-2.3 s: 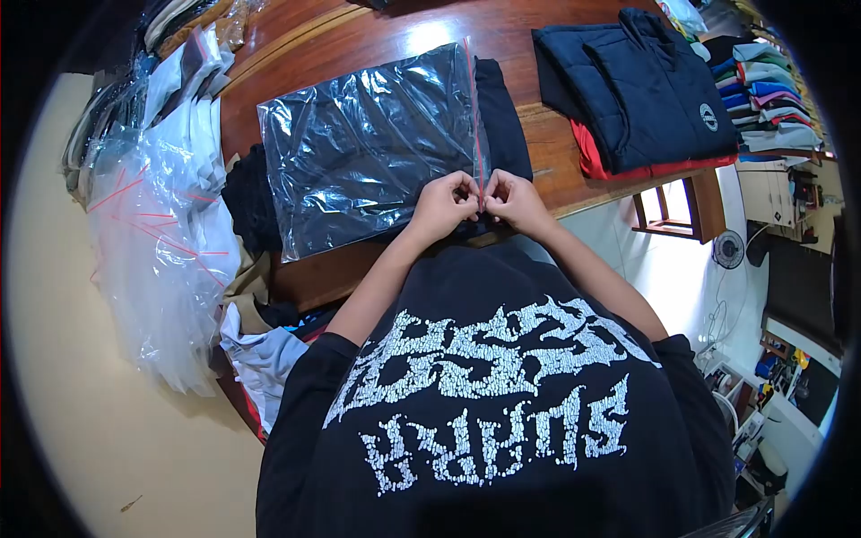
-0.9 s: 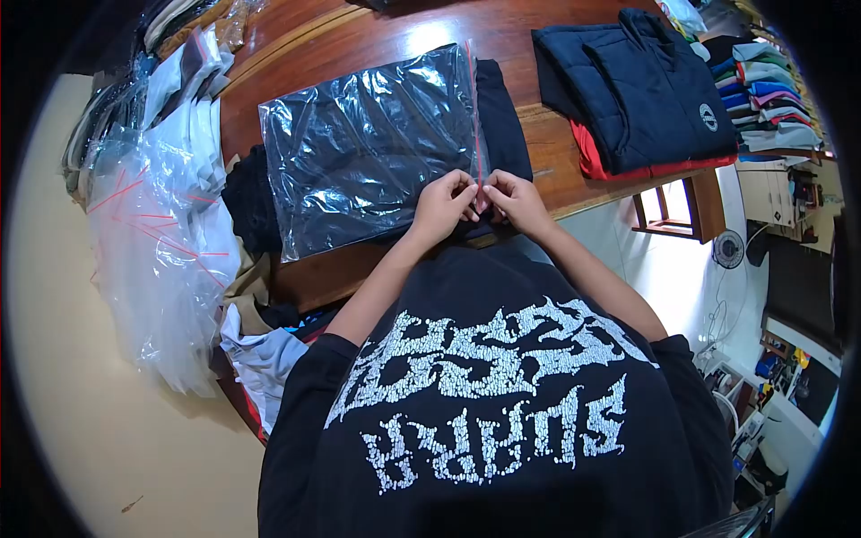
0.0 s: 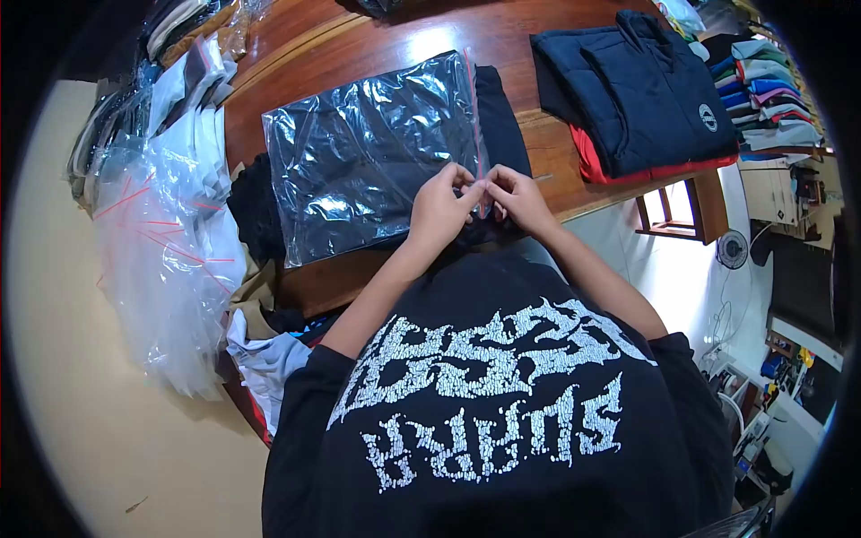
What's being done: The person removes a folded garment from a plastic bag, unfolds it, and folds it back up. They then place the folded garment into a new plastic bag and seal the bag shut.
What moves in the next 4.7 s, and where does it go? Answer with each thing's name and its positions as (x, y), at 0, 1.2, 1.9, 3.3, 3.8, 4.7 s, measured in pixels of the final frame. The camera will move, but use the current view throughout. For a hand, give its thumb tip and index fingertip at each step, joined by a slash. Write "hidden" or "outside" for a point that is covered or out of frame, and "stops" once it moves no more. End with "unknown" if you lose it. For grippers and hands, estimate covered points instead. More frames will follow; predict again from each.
left hand: (481, 185)/(471, 187) (474, 181)/(473, 185) (473, 177)/(473, 184) (472, 175)/(473, 182) (472, 175)/(473, 181) (470, 161)/(469, 167)

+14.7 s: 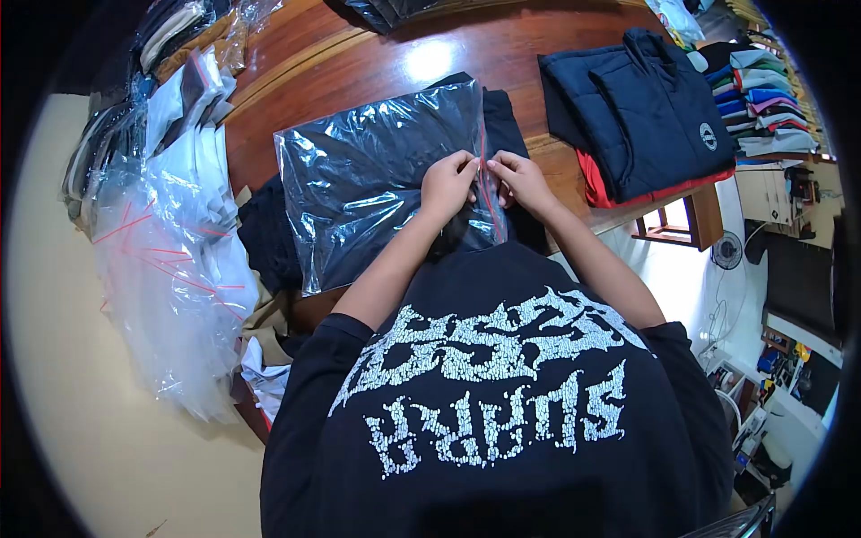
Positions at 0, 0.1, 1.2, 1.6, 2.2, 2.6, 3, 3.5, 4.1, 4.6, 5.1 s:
left hand: (478, 161)/(478, 170) (478, 161)/(479, 170) (482, 143)/(478, 151) (481, 146)/(477, 150) (479, 148)/(476, 153) (478, 147)/(476, 153) (477, 141)/(475, 149) (476, 142)/(474, 149) (485, 131)/(470, 131) (476, 137)/(475, 140) (475, 137)/(475, 140)
right hand: (491, 163)/(492, 177) (490, 162)/(492, 175) (488, 150)/(488, 158) (489, 150)/(488, 159) (489, 150)/(488, 159) (488, 150)/(489, 159) (487, 144)/(487, 156) (488, 145)/(487, 157) (487, 134)/(484, 139) stops

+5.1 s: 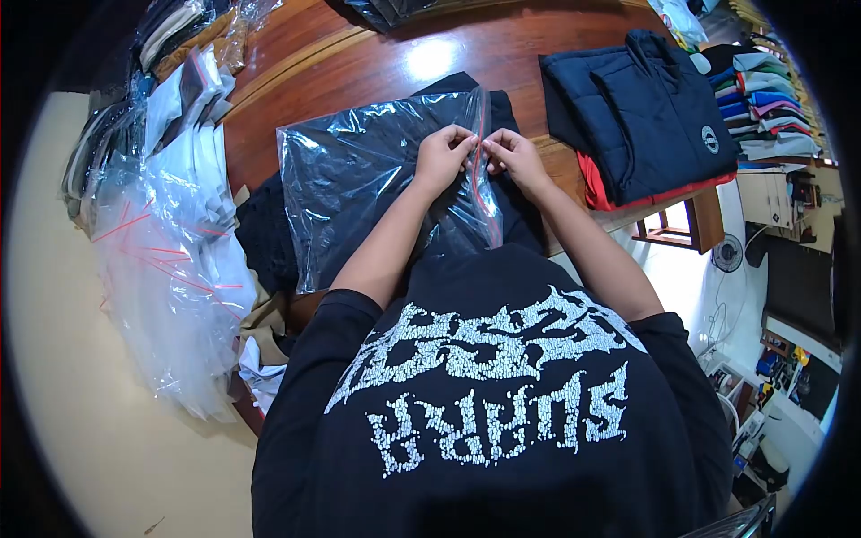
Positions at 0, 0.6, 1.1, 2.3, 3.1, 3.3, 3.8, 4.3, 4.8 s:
left hand: (474, 138)/(474, 141) (474, 138)/(475, 141) (472, 138)/(473, 141) (476, 131)/(471, 135) (473, 133)/(471, 138) (475, 132)/(472, 136) (478, 116)/(471, 120) (471, 118)/(471, 121) (471, 118)/(472, 121)
right hand: (485, 141)/(484, 146) (484, 141)/(483, 145) (485, 140)/(483, 146) (483, 136)/(482, 143) (487, 132)/(485, 140) (480, 121)/(483, 129) stops

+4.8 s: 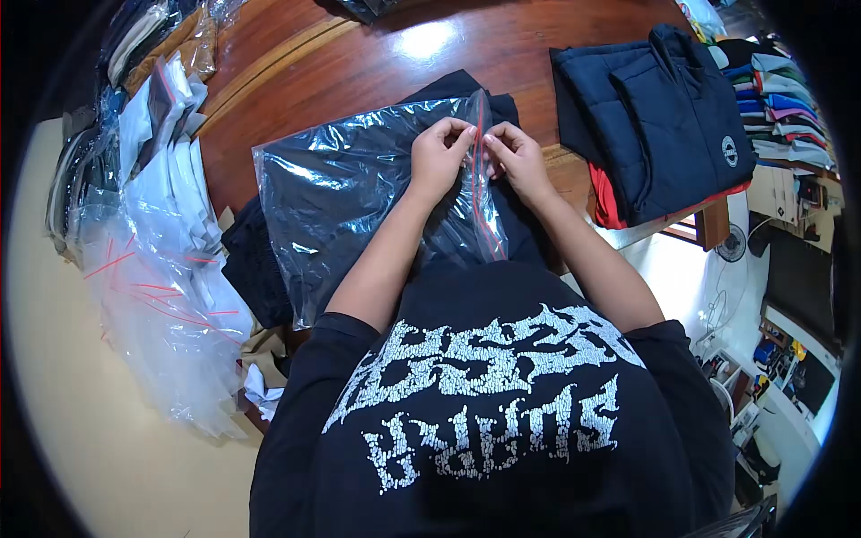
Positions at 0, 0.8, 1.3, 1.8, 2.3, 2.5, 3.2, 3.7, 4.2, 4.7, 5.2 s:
clear zip bag with folded black garment: (370, 203) (370, 202) (371, 202) (371, 201) (371, 201) (371, 200) (372, 201) (372, 201) (392, 208) (389, 218) (399, 220)
left hand: (472, 131)/(473, 132) (473, 127)/(473, 133) (475, 128)/(473, 135) (473, 127)/(472, 136) (472, 127)/(470, 135) (472, 127)/(470, 136) (470, 115)/(469, 117) (463, 113)/(463, 118) (409, 178)/(379, 134) (288, 278)/(275, 266) (291, 279)/(286, 280)

